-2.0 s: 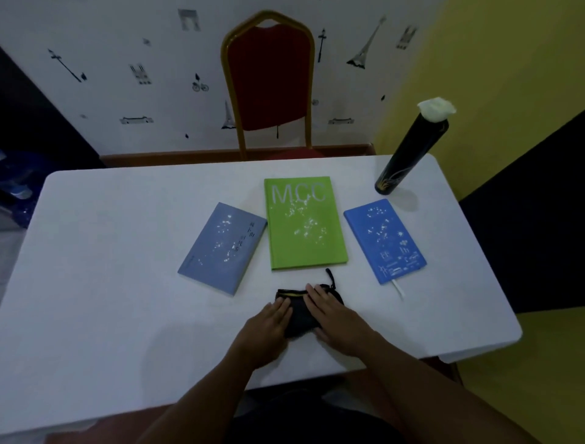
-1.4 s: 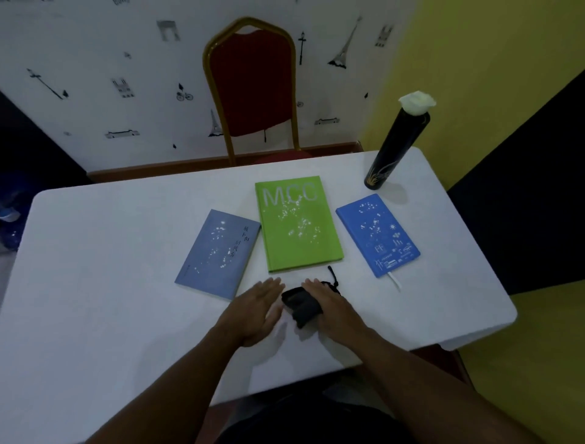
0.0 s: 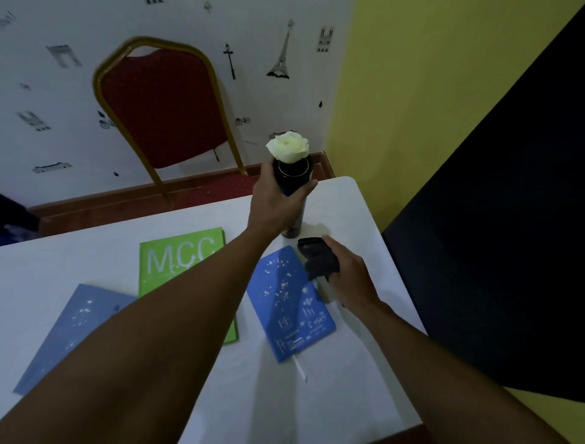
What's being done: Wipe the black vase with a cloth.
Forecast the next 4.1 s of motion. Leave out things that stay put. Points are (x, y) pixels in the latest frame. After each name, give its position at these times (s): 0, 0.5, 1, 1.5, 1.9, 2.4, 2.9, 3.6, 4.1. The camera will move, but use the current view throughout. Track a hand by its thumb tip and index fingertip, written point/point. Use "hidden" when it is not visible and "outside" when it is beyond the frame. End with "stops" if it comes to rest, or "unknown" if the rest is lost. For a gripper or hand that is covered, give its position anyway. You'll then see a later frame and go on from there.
dark cloth with loop: (319, 257) (301, 170) (278, 212) (278, 307) (292, 185) (270, 329) (276, 186) (296, 220) (273, 327)
black vase with white rose: (292, 194) (273, 210) (267, 232) (257, 230) (275, 237) (251, 234) (267, 249) (277, 243) (281, 232)
left hand: (314, 184)/(283, 157) (277, 157)/(272, 149) (268, 164)/(273, 162) (227, 159)/(261, 168) (244, 156)/(289, 166) (256, 150)/(268, 172) (234, 161)/(284, 167) (282, 177)/(294, 186) (267, 158)/(283, 173)
right hand: (333, 269)/(328, 236) (296, 182)/(309, 142) (283, 221)/(296, 175) (286, 299)/(279, 267) (292, 198)/(317, 148) (267, 335)/(276, 287) (279, 203)/(301, 150) (297, 228)/(323, 181) (260, 331)/(288, 284)

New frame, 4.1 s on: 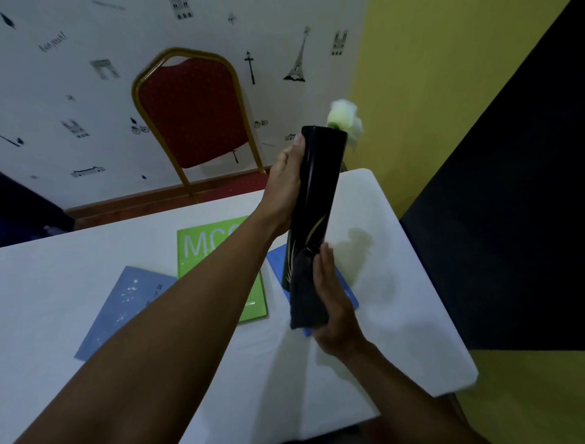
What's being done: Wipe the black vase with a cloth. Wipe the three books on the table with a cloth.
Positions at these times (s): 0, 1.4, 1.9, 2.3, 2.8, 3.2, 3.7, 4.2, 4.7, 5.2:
dark cloth with loop: (306, 291) (420, 280) (396, 301) (394, 301) (376, 288) (313, 240) (316, 271) (317, 278) (301, 253) (316, 277)
black vase with white rose: (312, 207) (403, 209) (409, 214) (409, 213) (422, 219) stops
left hand: (301, 139)/(312, 156) (425, 216)/(414, 184) (434, 225)/(414, 191) (427, 232)/(409, 199) (341, 273)/(330, 252) (311, 311)/(278, 268) (305, 316)/(278, 268) (305, 316)/(272, 267) stops
right hand: (293, 297)/(318, 253) (415, 306)/(428, 265) (389, 318)/(391, 281) (391, 322)/(390, 281) (385, 308)/(381, 270) (320, 244)/(316, 226) (302, 288)/(294, 267) (310, 298)/(296, 281) (291, 266)/(277, 252) (320, 291)/(302, 278)

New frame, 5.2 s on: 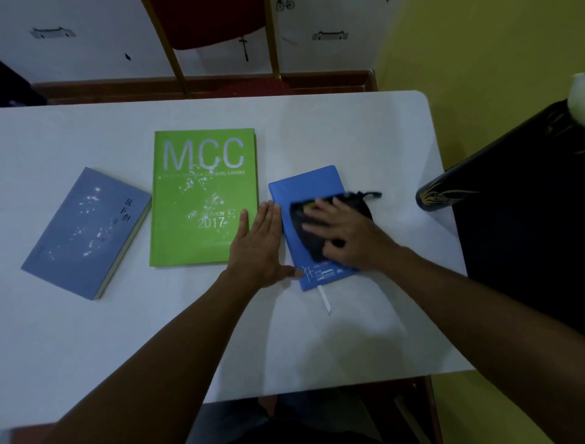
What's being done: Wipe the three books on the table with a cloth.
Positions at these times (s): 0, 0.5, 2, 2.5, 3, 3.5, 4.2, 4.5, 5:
dark cloth with loop: (327, 224) (325, 245) (148, 200) (141, 169) (166, 188) (100, 204) (102, 204) (100, 263) outside
left hand: (305, 269)/(275, 202) (307, 270)/(276, 202) (171, 258)/(152, 223) (171, 261)/(146, 219) (171, 262)/(149, 218) (171, 261)/(152, 217) (174, 263)/(149, 218) (147, 266)/(140, 225) (77, 291)/(21, 256)
right hand: (328, 242)/(310, 223) (313, 258)/(297, 235) (192, 226)/(186, 200) (176, 177)/(171, 161) (217, 212)/(204, 187) (163, 228)/(153, 202) (166, 218)/(159, 196) (171, 262)/(172, 247) (58, 202)/(65, 181)

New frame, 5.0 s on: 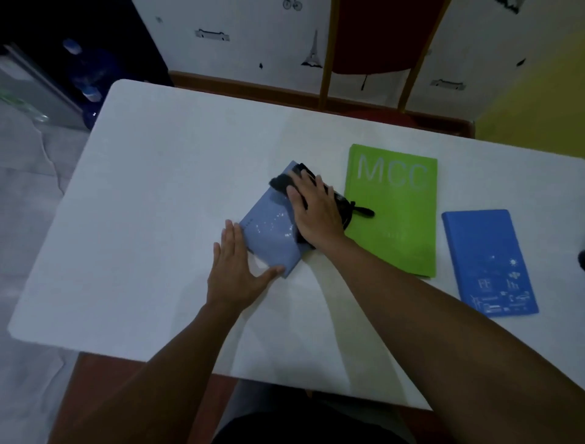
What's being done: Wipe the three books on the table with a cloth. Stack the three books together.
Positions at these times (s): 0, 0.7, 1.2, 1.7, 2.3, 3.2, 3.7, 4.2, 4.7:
dark cloth with loop: (315, 201) (289, 211) (307, 196) (298, 252) (366, 281) (376, 328) stops
bright blue notebook: (488, 262) (488, 262) (488, 262) (488, 262) (488, 262) (514, 259) (503, 259) (500, 256) (491, 267)
left hand: (284, 264)/(236, 222) (283, 264)/(238, 221) (284, 264)/(236, 220) (286, 270)/(240, 218) (337, 284)/(364, 257) (446, 301)/(452, 286) (486, 285)/(484, 266) (489, 280)/(458, 246) (478, 288)/(450, 270)
right hand: (291, 186)/(291, 169) (264, 228)/(253, 209) (303, 188)/(291, 171) (305, 267)/(276, 255) (392, 297)/(379, 262) (483, 292)/(495, 271) (498, 285)/(502, 264) (506, 280)/(514, 260) (509, 278)/(518, 267)

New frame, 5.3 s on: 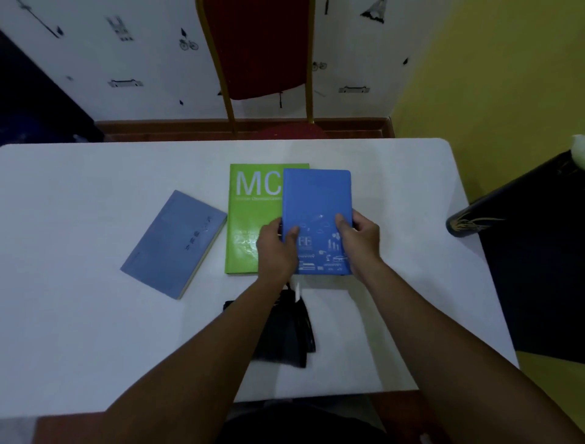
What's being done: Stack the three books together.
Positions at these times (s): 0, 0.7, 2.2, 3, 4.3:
bright blue notebook: (317, 221) (261, 221) (252, 222) hidden (260, 155)
green MCC book: (261, 216) (261, 216) (261, 216) (261, 216) (312, 177)
gray-blue book: (175, 244) (175, 244) (174, 220) (262, 221) (268, 216)
left hand: (294, 227)/(289, 222) (240, 235)/(232, 222) (137, 217)/(150, 228) (238, 234)/(236, 229) (253, 223)/(236, 199)
right hand: (339, 216)/(336, 212) (277, 219)/(288, 225) (190, 232)/(209, 206) (276, 232)/(292, 207) (286, 221)/(317, 200)

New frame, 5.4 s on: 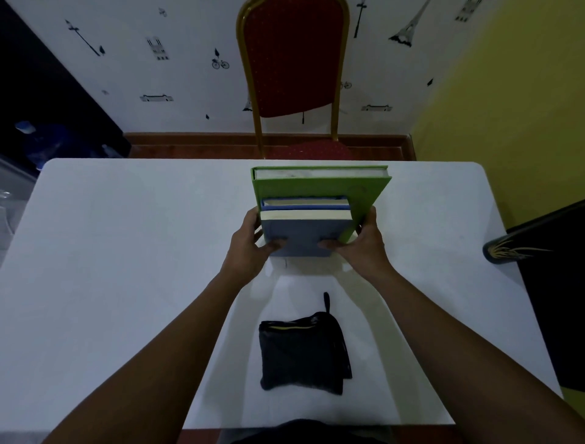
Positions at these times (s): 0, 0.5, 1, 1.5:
bright blue notebook: (304, 206) (333, 172) hidden hidden
green MCC book: (322, 189) (382, 195) (463, 241) (488, 243)
gray-blue book: (304, 233) (332, 229) (416, 270) (439, 274)
left hand: (282, 241)/(269, 210) (309, 219)/(310, 220) (392, 254)/(377, 266) (415, 261)/(398, 268)
right hand: (319, 247)/(348, 211) (360, 230)/(370, 214) (445, 264)/(444, 260) (468, 263)/(466, 267)

